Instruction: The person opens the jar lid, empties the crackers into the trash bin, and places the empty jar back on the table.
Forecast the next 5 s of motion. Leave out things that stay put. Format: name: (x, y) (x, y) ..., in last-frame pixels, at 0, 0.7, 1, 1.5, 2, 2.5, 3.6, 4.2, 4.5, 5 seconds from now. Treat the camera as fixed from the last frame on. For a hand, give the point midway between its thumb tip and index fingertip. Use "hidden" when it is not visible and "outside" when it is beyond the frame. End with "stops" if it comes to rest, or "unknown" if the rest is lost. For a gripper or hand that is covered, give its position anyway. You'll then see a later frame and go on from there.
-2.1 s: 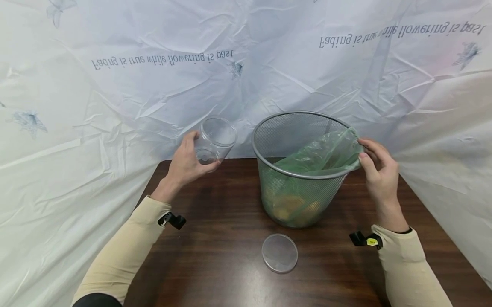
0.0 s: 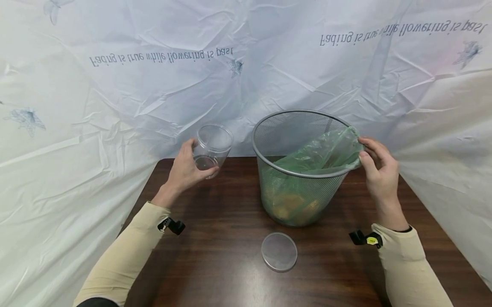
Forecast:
clear plastic jar: (211, 150) (213, 159) (212, 162) (213, 164) (214, 166) (214, 169) (214, 173) (214, 175) stops
left hand: (207, 155) (208, 164) (209, 166) (209, 168) (210, 170) (211, 172) (211, 178) stops

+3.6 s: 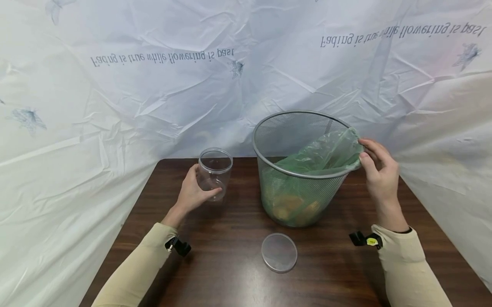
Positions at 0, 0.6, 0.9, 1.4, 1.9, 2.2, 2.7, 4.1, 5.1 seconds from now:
clear plastic jar: (214, 174) (215, 176) (214, 177) (214, 179) (215, 180) (215, 181) (215, 182) (213, 187) hidden
left hand: (211, 178) (211, 179) (210, 180) (210, 182) (211, 183) (211, 184) (210, 185) (211, 190) unknown

